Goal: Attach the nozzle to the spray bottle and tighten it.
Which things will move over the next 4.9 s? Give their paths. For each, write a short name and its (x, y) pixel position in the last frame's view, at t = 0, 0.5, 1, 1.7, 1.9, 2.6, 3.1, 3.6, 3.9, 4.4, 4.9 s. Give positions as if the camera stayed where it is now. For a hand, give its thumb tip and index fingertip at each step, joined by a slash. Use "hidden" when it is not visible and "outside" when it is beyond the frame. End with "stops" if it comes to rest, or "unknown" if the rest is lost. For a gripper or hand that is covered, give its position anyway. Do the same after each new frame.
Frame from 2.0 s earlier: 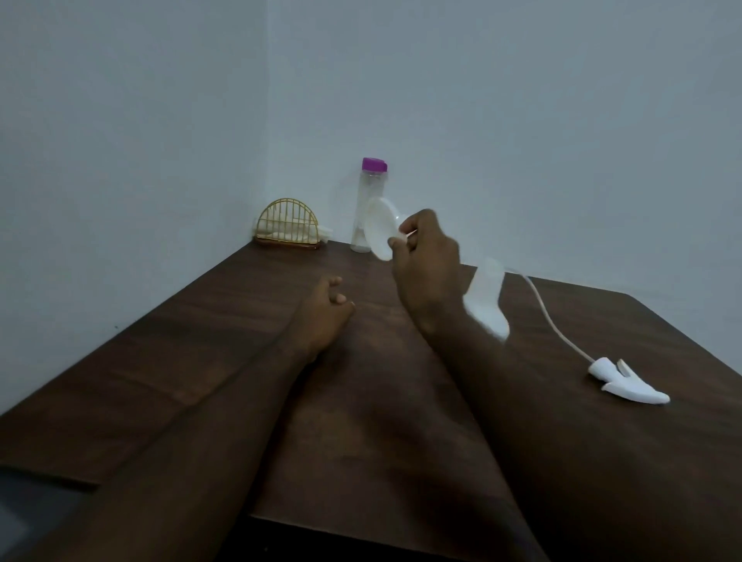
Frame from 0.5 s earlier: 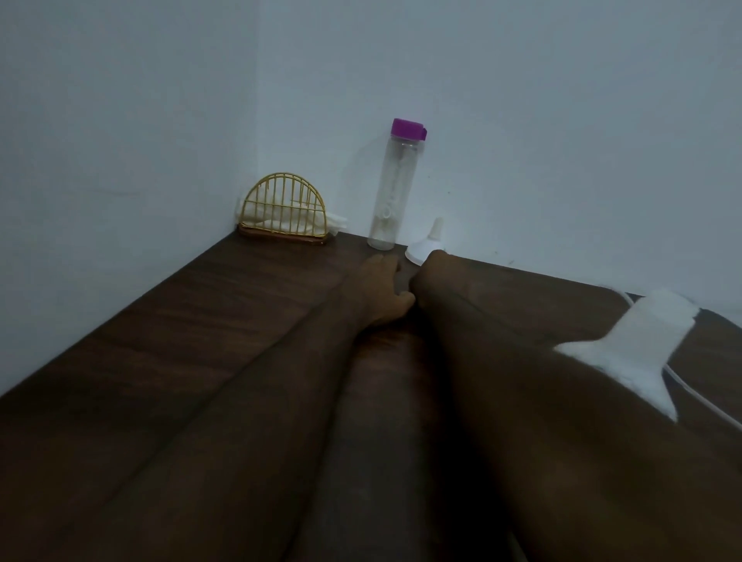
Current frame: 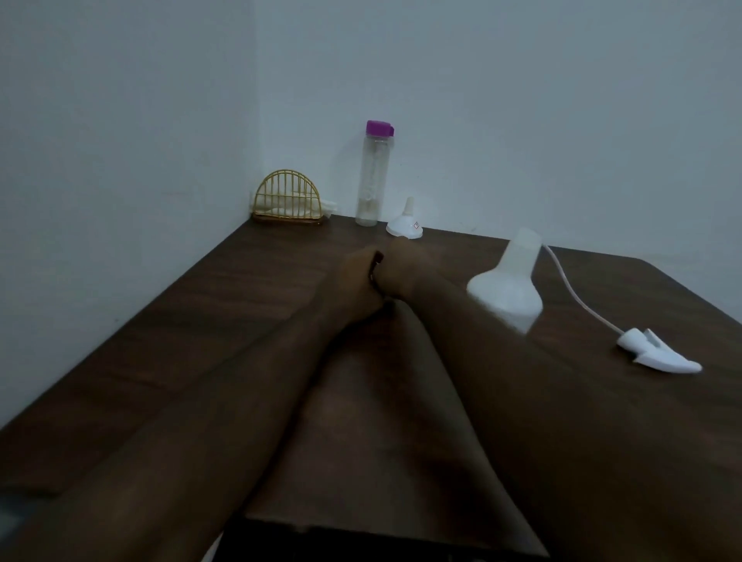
white trigger spray nozzle with tube: (656, 352) (656, 352) (589, 326) (564, 275) (557, 279) (588, 256) (658, 233) (712, 216) (724, 214) (711, 238) (708, 215)

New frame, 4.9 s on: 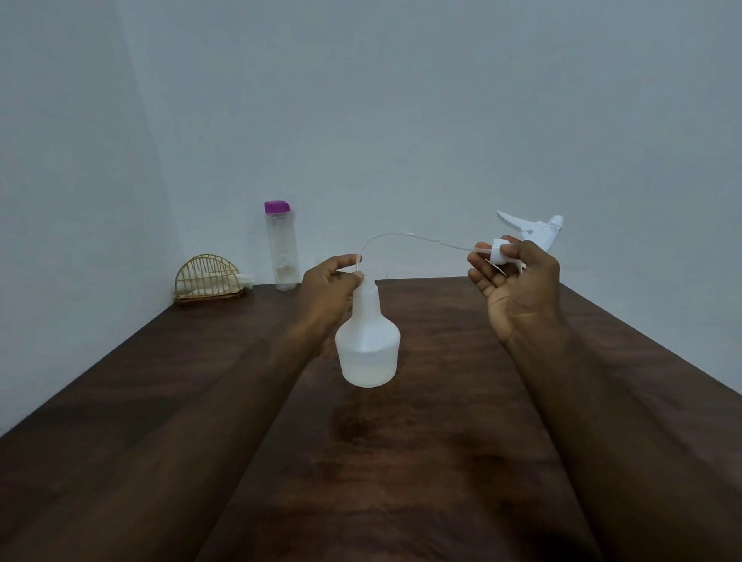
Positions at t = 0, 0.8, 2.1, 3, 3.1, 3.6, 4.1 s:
white trigger spray nozzle with tube: (537, 233) (513, 218) (368, 231) (353, 251) (354, 250) (356, 251) (359, 255)
left hand: (355, 270)/(356, 254) (375, 284)/(357, 256) (373, 310)/(356, 283) (381, 312)/(329, 271) (378, 301)/(326, 263) stops
right hand: (499, 250)/(498, 242) (477, 246)/(477, 233) (369, 257)/(374, 264) (351, 272)/(361, 272) (352, 273)/(364, 276) (354, 276)/(353, 271) (348, 278)/(362, 275)

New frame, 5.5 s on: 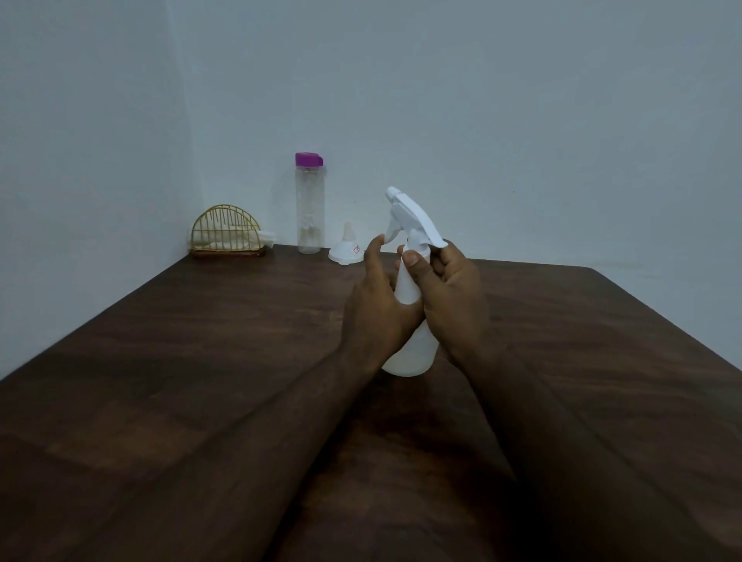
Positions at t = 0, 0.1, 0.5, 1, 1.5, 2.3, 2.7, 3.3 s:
left hand: (431, 277)/(378, 231) (430, 275)/(378, 224) (430, 276)/(381, 228) (427, 272)/(383, 228) (424, 276)/(384, 230) (431, 270)/(393, 235) (426, 277)/(382, 234) (423, 277)/(382, 233)

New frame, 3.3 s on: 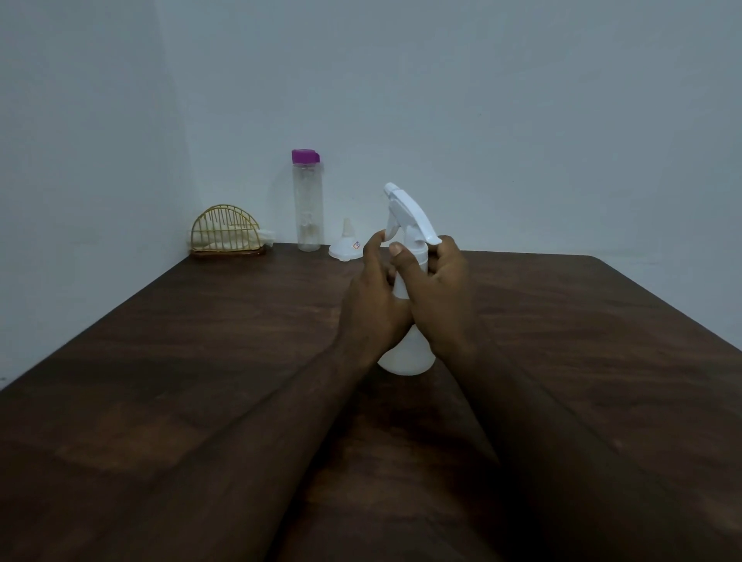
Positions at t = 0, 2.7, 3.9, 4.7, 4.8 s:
white trigger spray nozzle with tube: (409, 216) (435, 216) (444, 220) (450, 220) (450, 220)
translucent white spray bottle: (408, 340) (427, 321) (432, 324) (418, 318) (416, 318)
left hand: (423, 270)/(381, 228) (397, 312)/(344, 296) (456, 348)/(429, 279) unknown
right hand: (395, 243)/(406, 247) (423, 243)/(430, 256) (412, 255)/(418, 259) unknown

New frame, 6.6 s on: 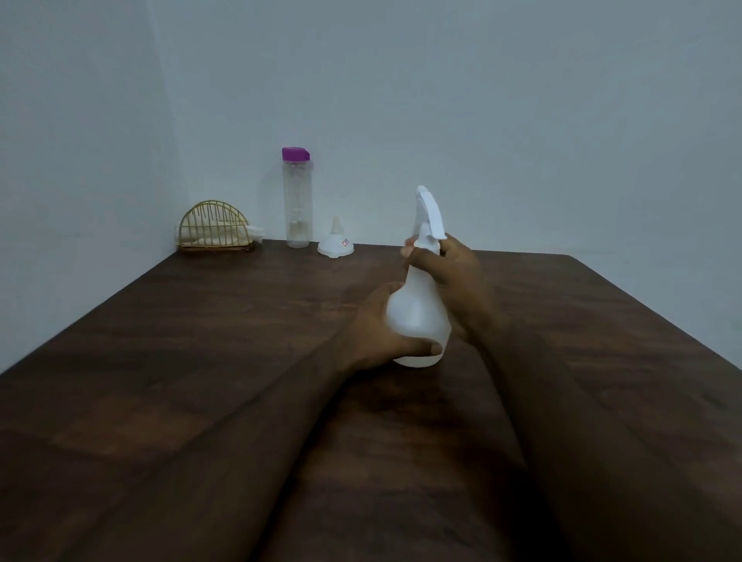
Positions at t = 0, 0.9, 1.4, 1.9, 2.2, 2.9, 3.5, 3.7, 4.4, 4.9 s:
white trigger spray nozzle with tube: (428, 217) (439, 221) (433, 222) (434, 224) (445, 242) (450, 258) (445, 263) (445, 268) (450, 270) (448, 274)
translucent white spray bottle: (417, 316) (419, 320) (425, 324) (416, 324) (429, 362) (439, 402) (423, 401) (424, 419) (431, 429) (421, 423)
left hand: (438, 345)/(412, 291) (408, 340)/(388, 297) (451, 351)/(428, 288) (351, 310)/(351, 317) (466, 400)/(423, 318) (473, 448)/(441, 354) (442, 420)/(424, 350) (400, 354)/(388, 327) (436, 276)/(436, 255) (469, 233)/(455, 261)
right hand: (402, 251)/(405, 250) (402, 247)/(411, 271) (406, 262)/(402, 274) (413, 259)/(412, 277) (403, 290)/(419, 285) (406, 302)/(420, 283) (404, 322)/(412, 286) (404, 325)/(398, 290) (413, 341)/(405, 346) (391, 361)/(398, 353)

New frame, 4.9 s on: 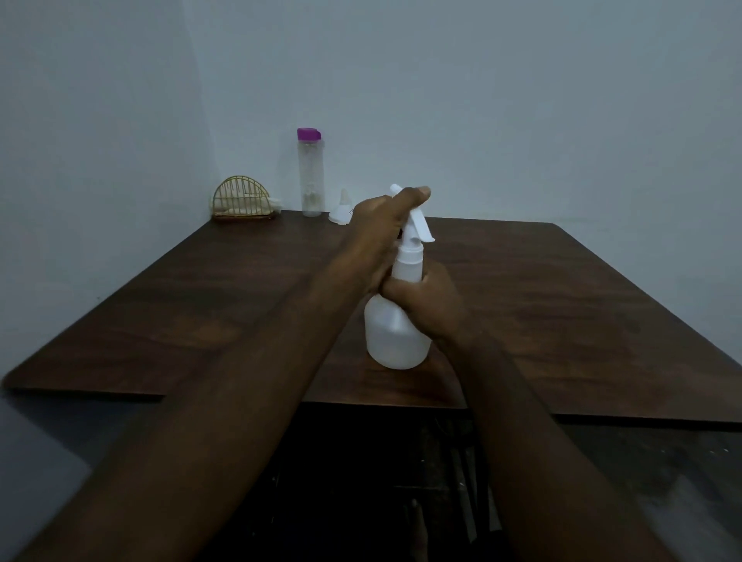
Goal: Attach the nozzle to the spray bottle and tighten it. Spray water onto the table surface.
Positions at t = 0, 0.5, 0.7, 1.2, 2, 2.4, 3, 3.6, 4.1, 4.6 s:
white trigger spray nozzle with tube: (415, 222) (416, 223) (413, 220) (407, 215) (455, 256) (513, 348) (534, 375) (516, 380) (525, 382) (522, 380)
translucent white spray bottle: (397, 327) (393, 329) (396, 325) (397, 320) (441, 384) (517, 515) (543, 544) (535, 556) (532, 554) (526, 550)
left hand: (427, 193)/(419, 213) (414, 194)/(419, 210) (406, 187)/(412, 210) (398, 235)/(402, 230) (458, 416)/(438, 323) (436, 339)/(439, 337) (397, 291)/(413, 303) (412, 296)/(424, 312) (411, 297)/(422, 314) (411, 297)/(414, 295)
right hand: (377, 285)/(382, 281) (383, 275)/(390, 285) (379, 274)/(388, 263) (399, 237)/(402, 227) (404, 292)/(417, 285) (482, 387)/(480, 389) (510, 419)/(507, 422) (498, 423)/(495, 421) (501, 427)/(492, 395) (496, 423)/(497, 418)

